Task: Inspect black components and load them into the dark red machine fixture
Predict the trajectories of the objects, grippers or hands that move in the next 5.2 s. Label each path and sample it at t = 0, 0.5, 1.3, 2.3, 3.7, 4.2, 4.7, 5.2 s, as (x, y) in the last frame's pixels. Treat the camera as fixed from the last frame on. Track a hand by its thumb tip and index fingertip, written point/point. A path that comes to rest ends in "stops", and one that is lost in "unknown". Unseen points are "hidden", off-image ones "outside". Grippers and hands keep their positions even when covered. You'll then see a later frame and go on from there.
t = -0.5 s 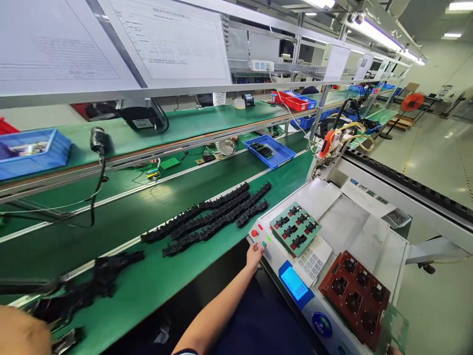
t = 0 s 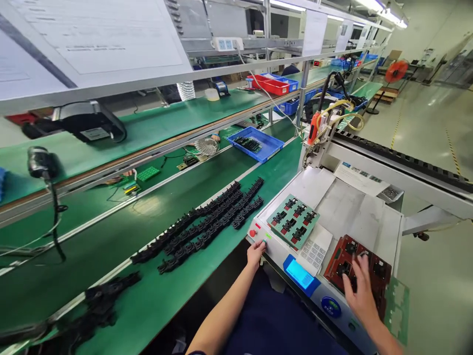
black plastic component: (344, 269) (344, 269) (298, 278) (309, 269) (300, 270) stops
black plastic component: (362, 286) (362, 286) (362, 286) (362, 286) hidden (325, 284) stops
left hand: (264, 241)/(264, 242) (268, 244)/(263, 243) (291, 291)/(308, 268) (309, 282)/(314, 260) (318, 276)/(323, 269) (318, 297)/(328, 274) stops
right hand: (346, 278)/(352, 261) (348, 273)/(357, 261) (328, 280)/(355, 273) (324, 278)/(359, 277) unknown

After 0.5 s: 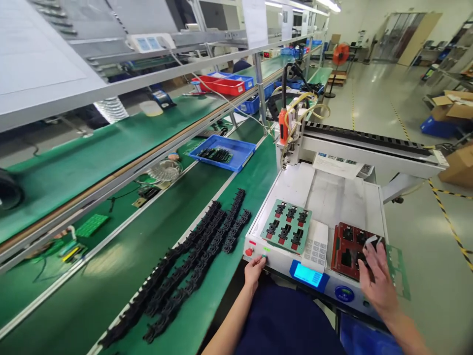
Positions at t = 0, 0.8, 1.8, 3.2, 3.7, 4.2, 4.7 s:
black plastic component: (346, 258) (310, 290) (318, 274) (309, 277) stops
black plastic component: (367, 269) (367, 269) (367, 269) hidden (338, 287) (340, 291) (340, 291)
left hand: (268, 256)/(264, 257) (309, 314)/(318, 276) (323, 294)/(321, 267) (329, 279)/(331, 268) (335, 304)/(338, 274) (337, 304)/(339, 278) (334, 305)/(336, 278)
right hand: (354, 263)/(358, 249) (341, 287)/(363, 268) (337, 285)/(366, 269) unknown

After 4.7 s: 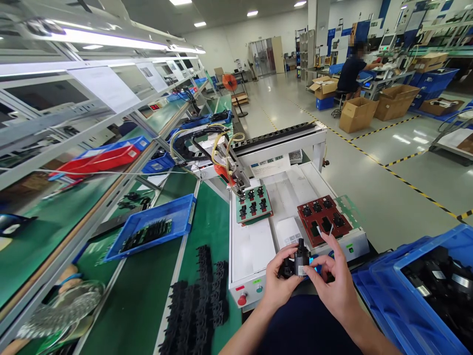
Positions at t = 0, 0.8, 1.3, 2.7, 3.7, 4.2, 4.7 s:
black plastic component: (286, 267) (295, 269) (299, 265) (295, 264) (451, 292) hidden hidden
black plastic component: (302, 258) (280, 291) (305, 281) (297, 248) (453, 274) hidden hidden
black plastic component: (338, 220) (344, 222) (311, 257) (311, 258) outside hidden hidden
black plastic component: (327, 203) (327, 203) (327, 203) (327, 203) (327, 203) (329, 205) (319, 226)
left hand: (305, 272)/(298, 251) (273, 276)/(286, 259) (312, 275)/(311, 245) (312, 270)/(305, 250) (468, 334)/outside (351, 262)/(352, 242) (322, 242)/(324, 232)
right hand: (310, 265)/(329, 233) (344, 219)/(352, 204) (326, 237)/(337, 217) (316, 266)/(338, 238) outside (334, 210)/(340, 193) (336, 209)/(342, 198)

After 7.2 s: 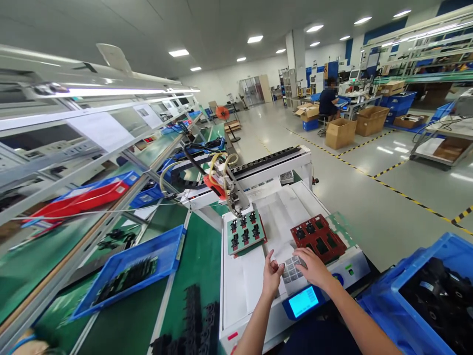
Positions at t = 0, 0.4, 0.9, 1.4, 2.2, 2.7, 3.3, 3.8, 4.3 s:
black plastic component: (310, 227) (310, 227) (310, 227) (310, 227) (310, 227) (310, 227) (312, 230) (306, 250) (298, 275)
white sheet of labels: (290, 268) (290, 269) (295, 269) (296, 271) (293, 269) (292, 268) (284, 253) stops
left hand: (285, 263)/(274, 250) (287, 261)/(283, 253) (289, 256)/(290, 261) (293, 257)/(293, 262) (288, 252)/(288, 261) (286, 250)/(285, 260) (281, 249)/(280, 254) (298, 267)/(302, 263) (304, 296)/(297, 264)
right hand: (299, 267)/(292, 258) (294, 257)/(293, 257) (300, 253)/(297, 254) (298, 257)/(295, 238) (295, 257)/(288, 247) (293, 255)/(289, 241) (310, 236)/(312, 221) (310, 234)/(328, 211) (311, 283)/(320, 250)

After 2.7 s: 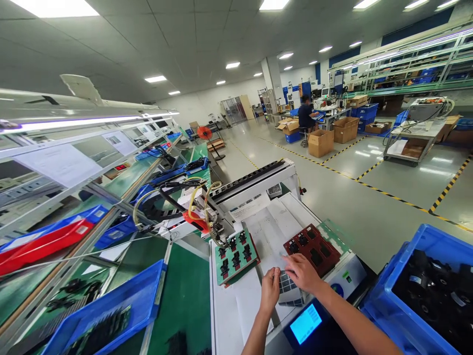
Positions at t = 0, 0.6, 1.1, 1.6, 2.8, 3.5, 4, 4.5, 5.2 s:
black plastic component: (302, 240) (305, 242) (300, 265) (294, 297) (303, 308) (308, 309) (442, 353) hidden hidden
black plastic component: (293, 247) (293, 247) (293, 247) (293, 247) (293, 247) (293, 247) (308, 269) (319, 279) (341, 300)
white sheet of labels: (289, 286) (282, 276) stops
left hand: (280, 267)/(281, 279) (275, 267)/(275, 274) (293, 285)/(298, 279) (301, 316)/(291, 282) (311, 336)/(299, 296) (314, 344)/(304, 298) (321, 283)/(317, 263) unknown
right hand: (288, 271)/(282, 257) (303, 248)/(303, 232) (302, 246)/(316, 220) (306, 300)/(312, 262) (307, 316)/(320, 270) (318, 322)/(334, 284) (449, 346)/(432, 337) outside/(444, 340) (362, 321)/(359, 286)

